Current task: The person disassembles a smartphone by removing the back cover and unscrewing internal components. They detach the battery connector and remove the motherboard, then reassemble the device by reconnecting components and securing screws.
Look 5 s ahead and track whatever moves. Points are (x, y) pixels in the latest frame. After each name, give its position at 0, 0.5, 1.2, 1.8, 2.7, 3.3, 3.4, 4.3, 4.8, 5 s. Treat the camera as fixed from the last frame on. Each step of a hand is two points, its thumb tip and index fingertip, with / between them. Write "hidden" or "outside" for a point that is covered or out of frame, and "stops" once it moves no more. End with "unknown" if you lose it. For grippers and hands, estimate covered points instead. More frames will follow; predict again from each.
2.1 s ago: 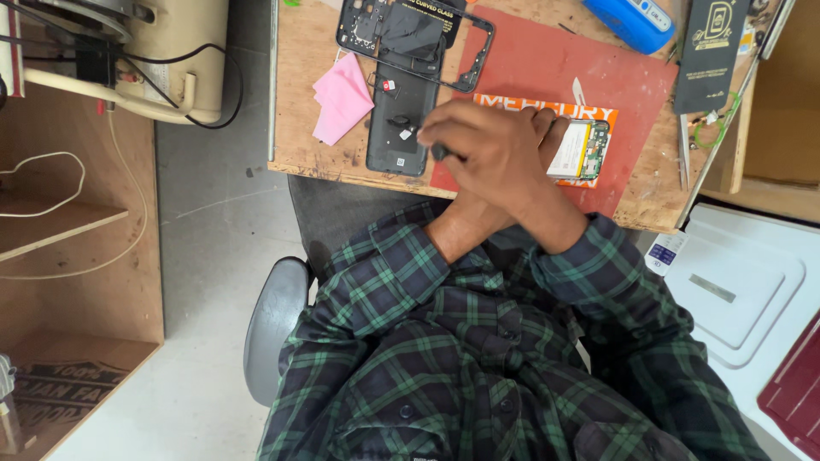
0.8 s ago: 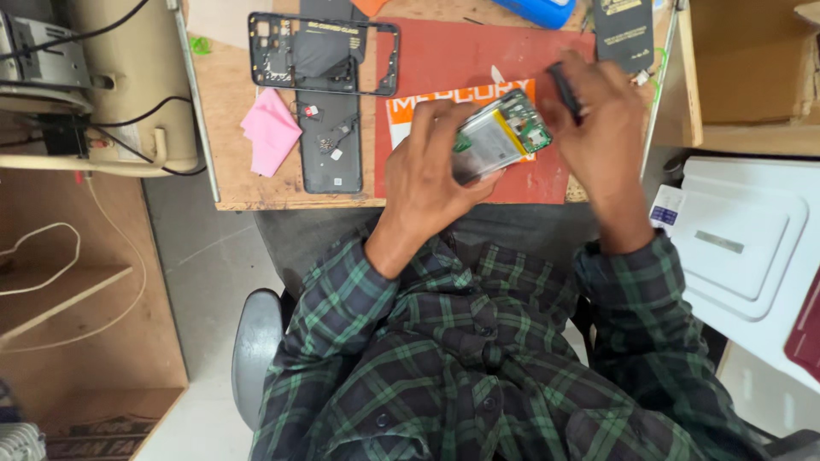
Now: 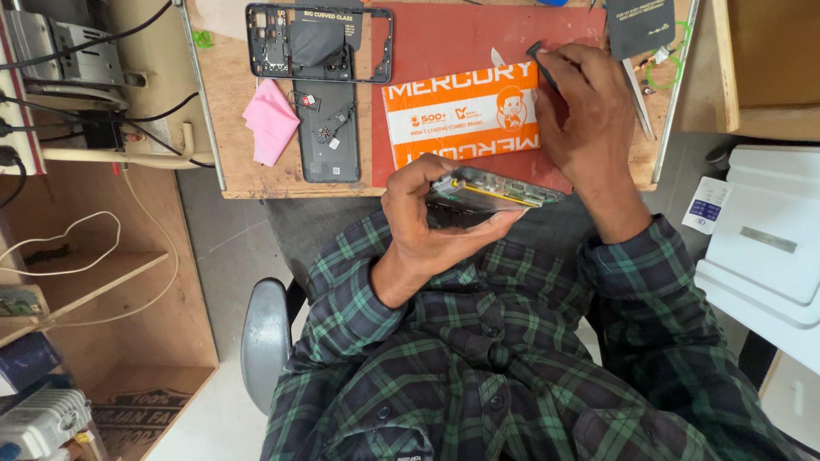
opened smartphone body with battery: (487, 199) (488, 208) (555, 264) (510, 262) (516, 256) (526, 236) (526, 236) (519, 235) stops
black and purple screwdriver: (546, 70) (551, 71) (562, 87) stops
small green circuit board: (512, 190) (507, 203) (521, 217) (534, 230) (536, 228) (548, 224) (548, 224) (540, 225) (540, 219) (539, 216)
left hand: (514, 214)/(443, 169) (512, 221)/(447, 182) (555, 271)/(498, 226) (481, 225)/(487, 215) (487, 232)/(476, 208) (499, 217)/(494, 212) (499, 216)/(495, 211) (471, 226)/(491, 207) (472, 221)/(492, 199) (473, 223)/(490, 198)
right hand: (545, 96)/(546, 63) (547, 98)/(550, 62) (558, 284)/(573, 217) (536, 243)/(537, 209) (538, 242)/(541, 207) (541, 240)/(560, 202) (541, 239)/(560, 203) (534, 238)/(553, 204) (532, 235)/(548, 195) (530, 234)/(540, 194)

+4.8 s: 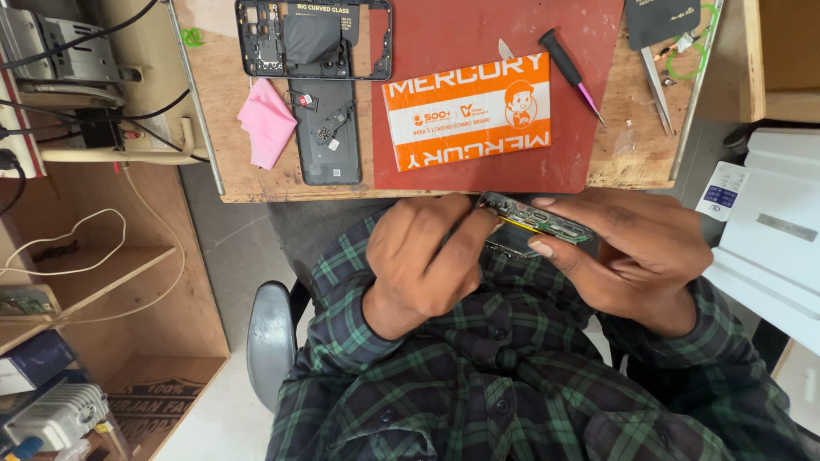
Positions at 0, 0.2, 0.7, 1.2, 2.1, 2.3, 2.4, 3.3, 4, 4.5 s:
opened smartphone body with battery: (519, 233) (517, 234) (516, 229) (516, 227) (520, 229) (521, 232) (521, 232) (516, 227) (516, 198) (525, 189)
small green circuit board: (541, 220) (541, 216) (540, 213) (539, 212) (538, 216) (544, 203) (543, 202) (544, 191) (531, 169) (538, 163)
left hand: (469, 222)/(487, 201) (470, 224)/(486, 199) (470, 220)/(485, 196) (470, 214)/(477, 199) (481, 221)/(489, 212) (491, 214)/(496, 211) (494, 214)/(497, 212) (517, 236)/(506, 184) (527, 211)/(516, 154) (528, 206)/(518, 149)
right hand: (534, 236)/(550, 193) (532, 234)/(542, 192) (532, 230)/(544, 188) (532, 228)/(548, 188) (539, 228)/(552, 192) (545, 220)/(552, 187) (546, 219)/(552, 186) (551, 208)/(554, 177) (541, 168)/(560, 150) (546, 163)/(560, 147)

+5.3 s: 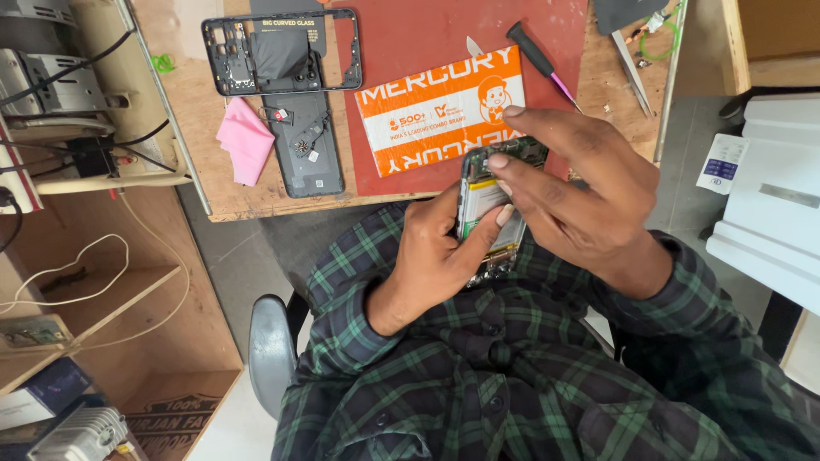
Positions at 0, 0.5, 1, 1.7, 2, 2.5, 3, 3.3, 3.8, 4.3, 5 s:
opened smartphone body with battery: (491, 215) (497, 222) (497, 224) (497, 207) (503, 213) (508, 227) (497, 219) (486, 222) (478, 223) (482, 215) (491, 207)
small green circuit board: (505, 156) (507, 169) (512, 170) (514, 186) (516, 203) (513, 205) (509, 208) (497, 202) (496, 185) (497, 199) (504, 192)
left hand: (504, 212)/(496, 197) (500, 223)/(499, 205) (499, 226)/(499, 207) (501, 223)/(489, 188) (499, 227)/(495, 190) (501, 232)/(501, 191) (497, 229)/(490, 190) (492, 237)/(482, 203) (487, 231)/(481, 208) (498, 224)/(488, 191) (500, 216)/(488, 189)
right hand: (506, 172)/(505, 152) (520, 175)/(532, 169) (554, 159)/(566, 146) (526, 187)/(542, 168) (521, 202)/(541, 184) (520, 206)/(548, 196) (518, 209)/(537, 202) (519, 215)/(513, 209) (508, 216)/(522, 201) (505, 211)/(531, 173) (522, 192)/(546, 170)

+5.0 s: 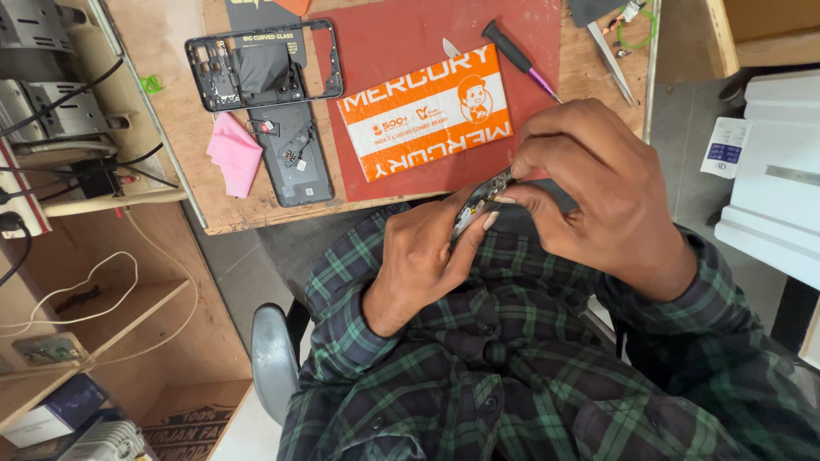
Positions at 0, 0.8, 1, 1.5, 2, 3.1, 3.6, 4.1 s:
opened smartphone body with battery: (478, 206) (477, 208) (477, 213) (478, 214) (479, 220) (480, 217) (437, 108) (423, 112)
small green circuit board: (488, 191) (483, 173) (482, 175) (479, 192) (496, 179) (577, 75) (557, 42) (436, 79)
left hand: (487, 215)/(474, 189) (482, 216)/(474, 200) (483, 214)/(475, 200) (481, 213)/(476, 198) (481, 215)/(484, 195) (482, 208)/(474, 183) (438, 112)/(445, 63) (460, 178)/(465, 140)
right hand: (505, 190)/(525, 167) (509, 173)/(511, 154) (507, 174)/(510, 154) (499, 192)/(511, 189) (515, 178)/(534, 166) (589, 113)/(615, 120) (589, 63)/(594, 61) (462, 84)/(470, 76)

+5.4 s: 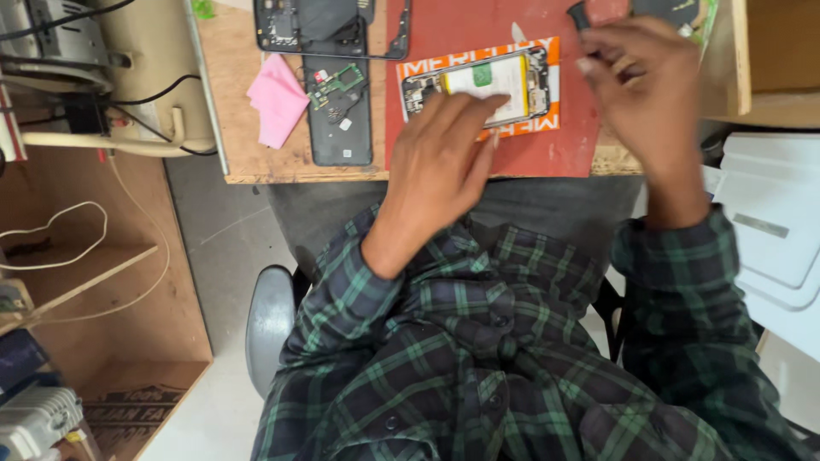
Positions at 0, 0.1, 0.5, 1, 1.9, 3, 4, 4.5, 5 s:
black and purple screwdriver: (582, 20) (582, 20) (582, 20) (582, 20) (582, 20) (585, 46) (632, 25) stops
metal tweezers: (681, 65) (681, 65) (681, 65) (666, 49) (637, 76) (622, 83) (608, 98) (608, 100) (593, 107)
left hand: (494, 137)/(506, 96) (504, 121)/(509, 74) (521, 130)/(540, 60) (520, 129)/(542, 62) (520, 130)/(534, 66) (523, 132)/(534, 44) stops
right hand: (601, 65)/(596, 42) (577, 70)/(578, 53) (536, 94)/(539, 84) (668, 75)/(677, 51) (602, 74)/(616, 69) (592, 80)/(606, 74) (578, 93)/(593, 91) (580, 95)/(592, 95) (564, 104)/(580, 107)

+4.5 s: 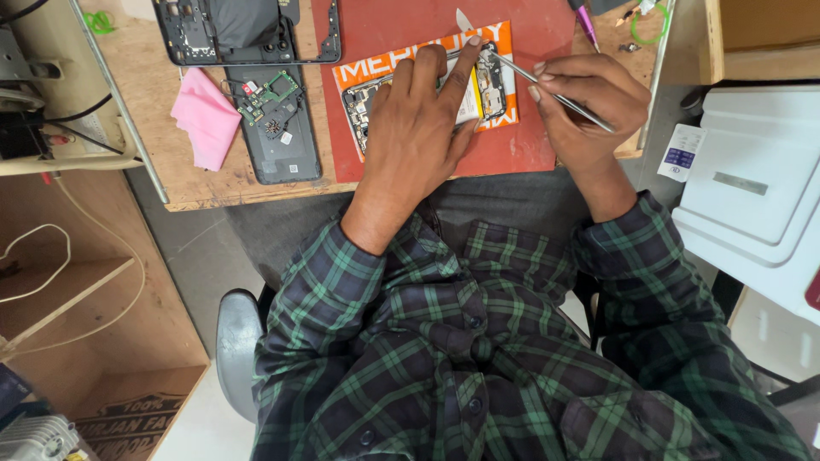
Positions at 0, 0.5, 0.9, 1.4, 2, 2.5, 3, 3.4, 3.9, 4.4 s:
opened smartphone body with battery: (427, 96) (427, 96) (427, 96) (427, 96) (427, 96) (427, 96) (427, 96) (427, 96) (453, 114) (475, 190)
metal tweezers: (553, 92) (538, 102) (542, 106) (541, 101) (548, 96) (560, 87) (335, 130) (324, 140) (633, 56) (586, 31)
left hand: (478, 130)/(472, 35) (478, 128)/(470, 37) (478, 129)/(472, 37) (477, 129)/(472, 36) (476, 129)/(472, 37) (474, 129)/(466, 37) (444, 121)/(426, 72) (437, 102)/(415, 39) (467, 157)/(412, 86) (486, 243)/(411, 151)
right hand: (531, 83)/(544, 82) (515, 94)/(531, 97) (523, 94)/(537, 98) (519, 93)/(537, 95) (524, 88)/(540, 79) (541, 76)/(554, 68) (321, 135)/(321, 114) (320, 154)/(312, 128) (603, 43)/outside (573, 73)/(603, 19)

